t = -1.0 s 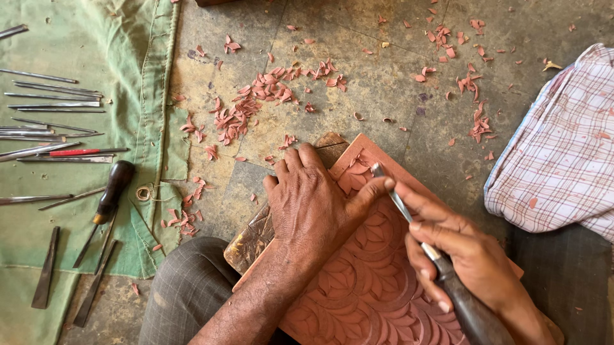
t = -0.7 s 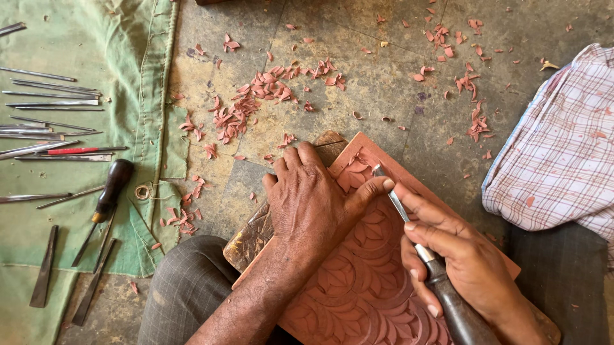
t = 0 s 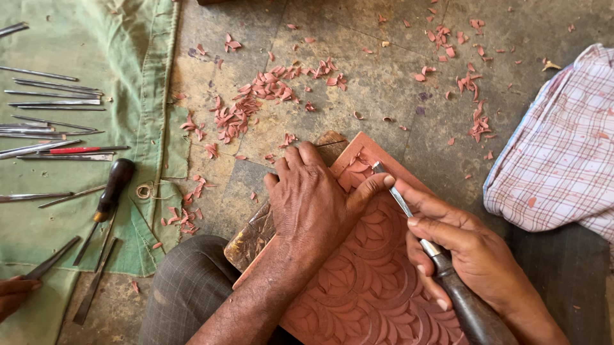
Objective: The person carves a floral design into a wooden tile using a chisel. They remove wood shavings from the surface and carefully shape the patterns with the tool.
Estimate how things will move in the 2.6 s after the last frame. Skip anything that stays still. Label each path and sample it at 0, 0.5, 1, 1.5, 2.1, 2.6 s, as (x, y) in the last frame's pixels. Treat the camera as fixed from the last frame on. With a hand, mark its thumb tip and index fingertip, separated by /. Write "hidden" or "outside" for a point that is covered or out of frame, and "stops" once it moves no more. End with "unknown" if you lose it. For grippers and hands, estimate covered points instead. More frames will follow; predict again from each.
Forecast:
chisel with dark wooden handle: (441, 263) (450, 262) (451, 244) (409, 303) (387, 294) (388, 300)
left hand: (392, 186)/(317, 161) (393, 187)/(315, 162) (391, 177)/(316, 161) (384, 227)/(301, 146) (383, 212)/(308, 158) (382, 215)/(308, 155)
right hand: (419, 225)/(398, 191) (423, 224)/(393, 187) (425, 213)/(397, 183) (402, 263)/(386, 211) (390, 254)/(380, 209) (388, 261)/(378, 212)

